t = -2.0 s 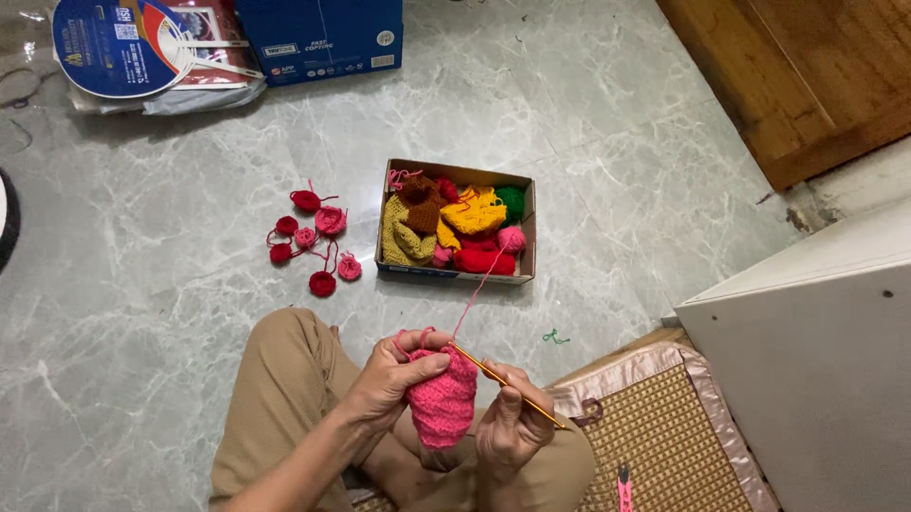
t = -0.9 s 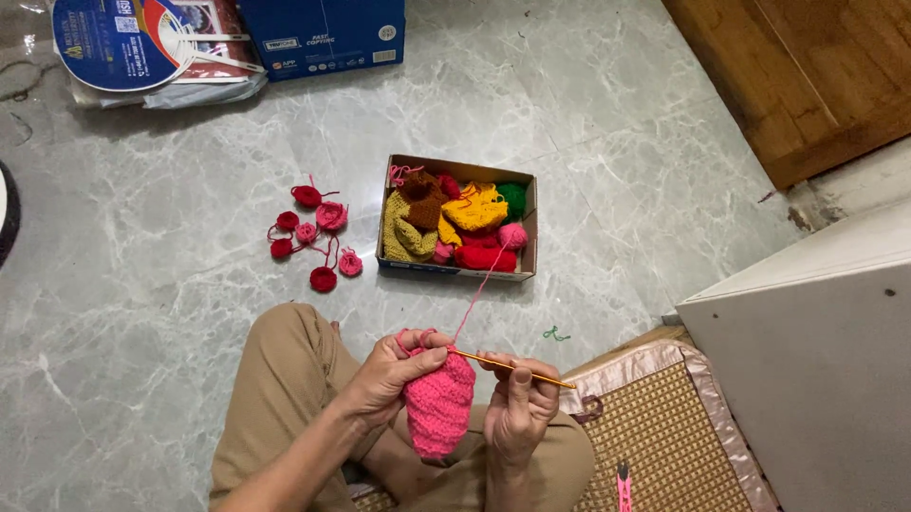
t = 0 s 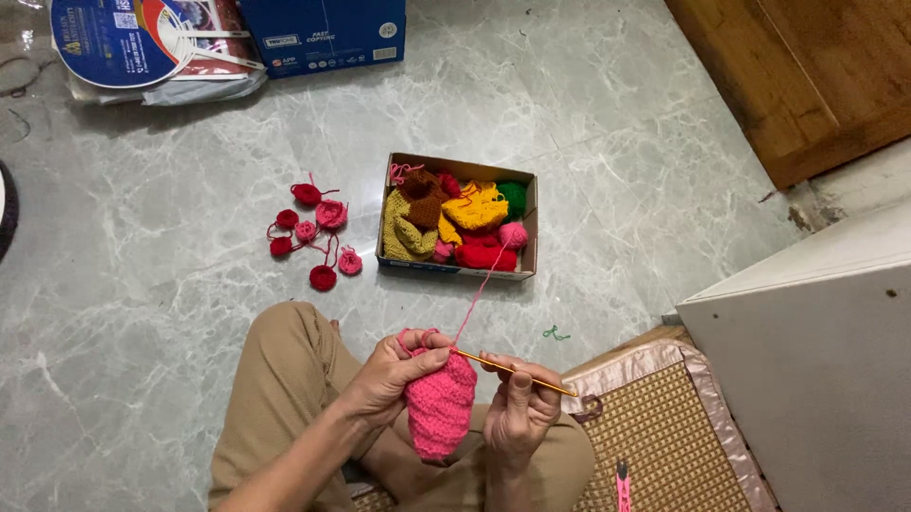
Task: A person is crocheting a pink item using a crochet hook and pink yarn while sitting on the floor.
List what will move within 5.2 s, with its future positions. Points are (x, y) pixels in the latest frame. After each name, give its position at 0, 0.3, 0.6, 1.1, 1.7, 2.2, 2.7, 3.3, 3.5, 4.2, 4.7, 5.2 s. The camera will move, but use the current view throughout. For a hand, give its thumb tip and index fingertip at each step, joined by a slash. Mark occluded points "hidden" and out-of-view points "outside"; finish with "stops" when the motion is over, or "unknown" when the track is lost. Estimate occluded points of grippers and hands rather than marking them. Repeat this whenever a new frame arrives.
pink crocheted piece: (441, 405) (442, 403) (445, 402) (452, 402) (456, 415) (444, 404) (425, 400) (453, 395) (455, 405) (467, 415) (462, 403) (446, 406)
gold crochet hook: (515, 373) (513, 379) (502, 372) (497, 364) (497, 371) (479, 373) (520, 380) (500, 372) (492, 377) (513, 387) (503, 369) (528, 375)
left hand: (441, 359)/(446, 345) (442, 360)/(445, 345) (446, 368)/(451, 342) (451, 375)/(418, 285) (434, 396)/(455, 310) (459, 376)/(436, 301) (439, 377)/(452, 325) (462, 393)/(462, 320) (461, 391)/(462, 322) (446, 400)/(461, 319) (463, 392)/(472, 332) (454, 388)/(467, 354)
right hand: (519, 379)/(518, 369) (512, 383)/(514, 373) (505, 379)/(505, 367) (509, 374)/(507, 363) (513, 374)/(510, 365) (468, 377)/(476, 371) (526, 386)/(526, 373) (505, 377)/(499, 368) (489, 381)/(494, 370) (507, 388)/(510, 383) (508, 389)/(515, 374) (543, 375)/(533, 369)

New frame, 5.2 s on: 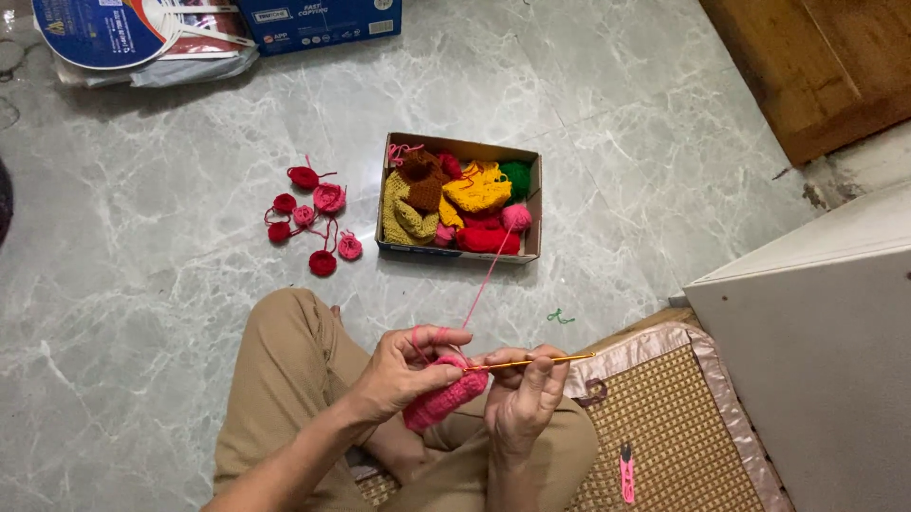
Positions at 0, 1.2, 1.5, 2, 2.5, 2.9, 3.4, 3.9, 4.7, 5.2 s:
pink crocheted piece: (446, 394) (435, 391) (448, 384) (442, 380) (426, 373) (454, 383) (441, 387) (447, 383) (427, 393) (447, 369)
gold crochet hook: (530, 363) (521, 389) (499, 400) (480, 372) (523, 386) (496, 366) (485, 371) (518, 370) (520, 371) (513, 359)
left hand: (454, 376)/(467, 341) (446, 367)/(456, 334) (456, 366)/(459, 325) (445, 352)/(447, 303) (433, 350)/(426, 336) (464, 373)/(465, 309) (450, 368)/(432, 287) (454, 366)/(450, 295) (435, 364)/(459, 313) (447, 362)/(459, 336)
right hand: (545, 363)/(534, 356) (509, 383)/(502, 382) (481, 393)/(474, 357) (471, 376)/(478, 370) (520, 388)/(519, 378) (490, 368)/(496, 361) (478, 375)/(482, 367) (525, 376)/(525, 367) (526, 381)/(526, 367) (525, 364)/(516, 353)

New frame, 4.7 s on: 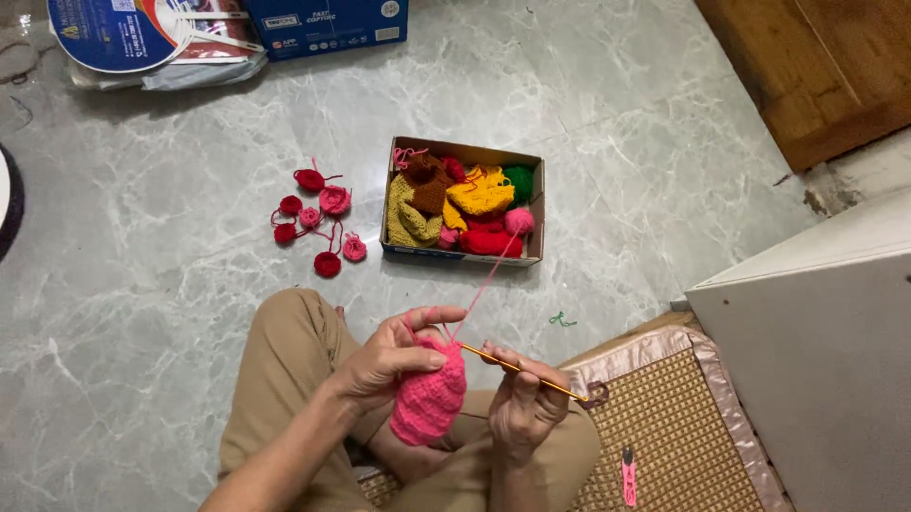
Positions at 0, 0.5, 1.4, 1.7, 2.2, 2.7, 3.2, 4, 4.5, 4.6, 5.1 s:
pink crocheted piece: (430, 394) (449, 371) (453, 416) (459, 411) (506, 456) (534, 429) (527, 405) (489, 338) (482, 352) (484, 351) (500, 357)
gold crochet hook: (522, 373) (515, 361) (495, 382) (483, 374) (536, 407) (578, 373) (556, 325) (502, 278) (513, 311) (516, 311) (541, 319)
left hand: (438, 365)/(461, 315) (449, 364)/(461, 337) (461, 393)/(466, 389) (451, 395)/(460, 388) (485, 431)/(498, 419) (536, 396)/(541, 396) (519, 349)/(529, 355) (478, 300)/(480, 311) (481, 340)/(485, 268) (476, 329)/(461, 245) (461, 315)/(442, 328)
right hand: (528, 383)/(528, 369) (527, 366)/(517, 355) (473, 385)/(469, 371) (471, 398)/(473, 388) (558, 426)/(570, 411) (623, 429)/(587, 391) (649, 402)/(595, 372) (529, 314)/(510, 312) (516, 302)/(509, 305) (520, 309)/(516, 305) (554, 319)/(544, 315)

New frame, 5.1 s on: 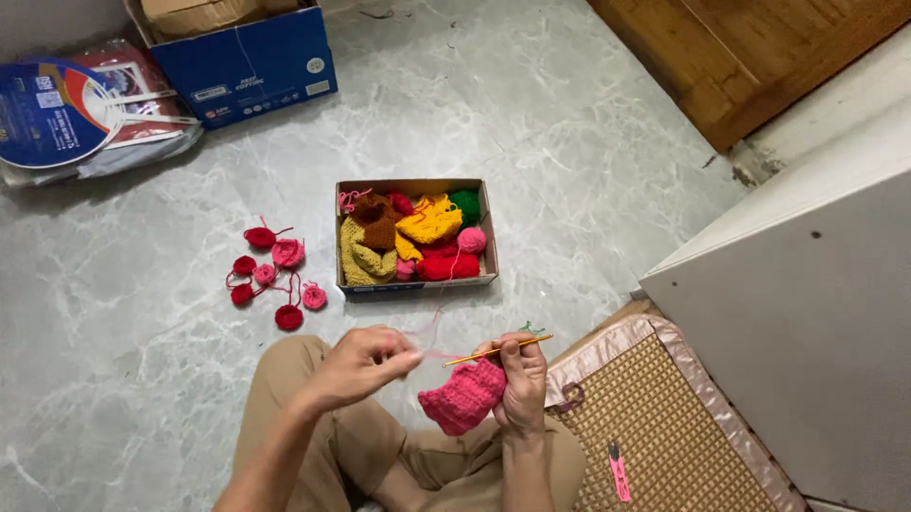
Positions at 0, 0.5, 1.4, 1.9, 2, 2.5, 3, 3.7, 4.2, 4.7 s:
pink crocheted piece: (463, 395) (448, 403) (442, 410) (419, 419) (419, 419) (424, 405) (434, 412) (417, 411) (432, 414) (424, 422)
gold crochet hook: (498, 350) (494, 358) (480, 371) (503, 373) (509, 373) (479, 396) (502, 401) (491, 413) (483, 391) (473, 393)
left hand: (416, 360)/(399, 377) (396, 341)/(397, 342) (443, 392)/(431, 312) (432, 393)/(433, 317) (432, 394)/(435, 321) (432, 382)/(429, 327) (439, 376)/(426, 328) (427, 383)/(408, 298) (440, 388)/(431, 309) (439, 397)/(436, 317)
right hand: (510, 348)/(501, 345) (508, 357)/(500, 351) (487, 388)/(485, 373) (519, 370)/(504, 367) (523, 372)/(506, 368) (478, 399)/(483, 392) (495, 394)/(500, 390) (476, 412)/(484, 401) (490, 400)/(490, 388) (470, 398)/(466, 387)

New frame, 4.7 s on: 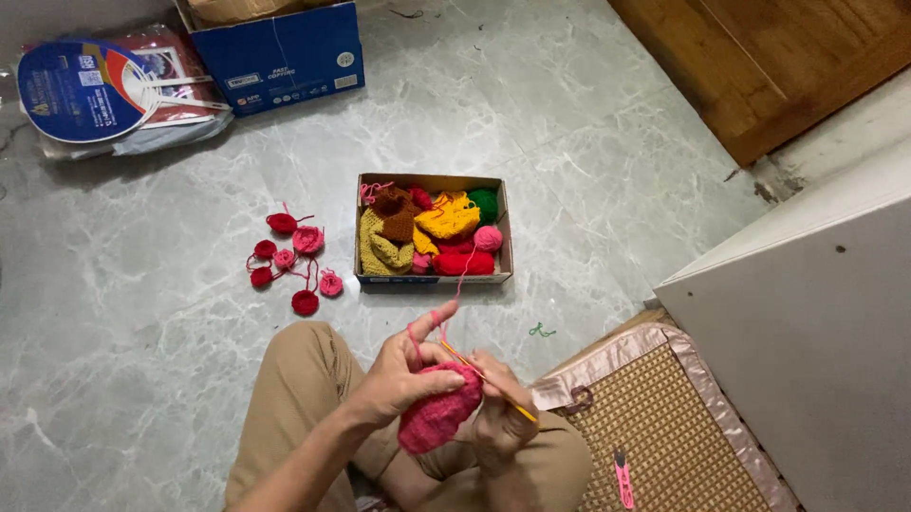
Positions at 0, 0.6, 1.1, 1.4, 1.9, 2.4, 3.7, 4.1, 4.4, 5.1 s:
pink crocheted piece: (440, 408) (452, 400) (432, 404) (418, 405) (440, 405) (425, 409) (413, 401) (432, 404) (448, 396) (430, 410)
gold crochet hook: (490, 381) (504, 381) (519, 387) (526, 378) (516, 388) (522, 391) (511, 385) (505, 374) (496, 385) (520, 372)
left hand: (456, 384)/(455, 307) (468, 383)/(459, 313) (444, 375)/(452, 304) (436, 384)/(459, 323) (460, 380)/(439, 302) (442, 379)/(451, 318) (432, 379)/(440, 350) (454, 385)/(439, 300) (458, 383)/(439, 306) (448, 385)/(453, 323)
right hand: (486, 386)/(483, 375) (500, 383)/(498, 373) (516, 390)/(515, 377) (532, 380)/(527, 373) (511, 392)/(512, 378) (522, 394)/(520, 384) (514, 390)/(511, 378) (516, 381)/(509, 370) (484, 381)/(491, 371) (534, 373)/(524, 363)

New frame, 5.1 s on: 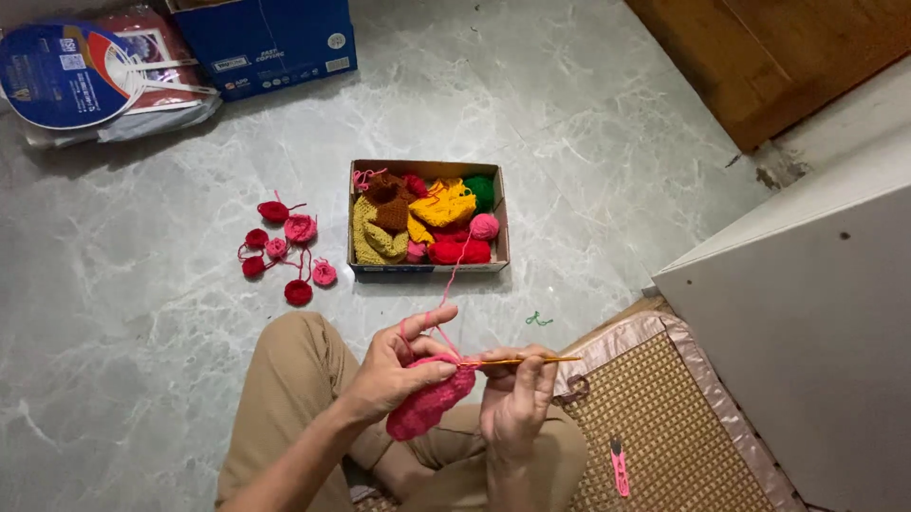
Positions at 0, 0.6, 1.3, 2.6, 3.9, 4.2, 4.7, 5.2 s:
pink crocheted piece: (430, 398) (428, 396) (426, 400) (481, 480) (449, 390) (435, 398) (447, 396) (425, 401)
gold crochet hook: (521, 361) (526, 377) (466, 371) (547, 405) (488, 363) (507, 369) (513, 364) (504, 374)
left hand: (447, 373)/(453, 311) (447, 369)/(450, 313) (442, 362)/(440, 308) (448, 445)/(470, 416) (468, 367)/(431, 286) (454, 364)/(444, 284) (463, 366)/(448, 295) (445, 367)/(452, 301)
right hand: (535, 363)/(525, 352) (524, 378)/(521, 368) (454, 373)/(460, 365) (519, 459)/(525, 457) (479, 366)/(486, 358) (514, 376)/(515, 367) (522, 371)/(521, 359) (503, 381)/(507, 369)

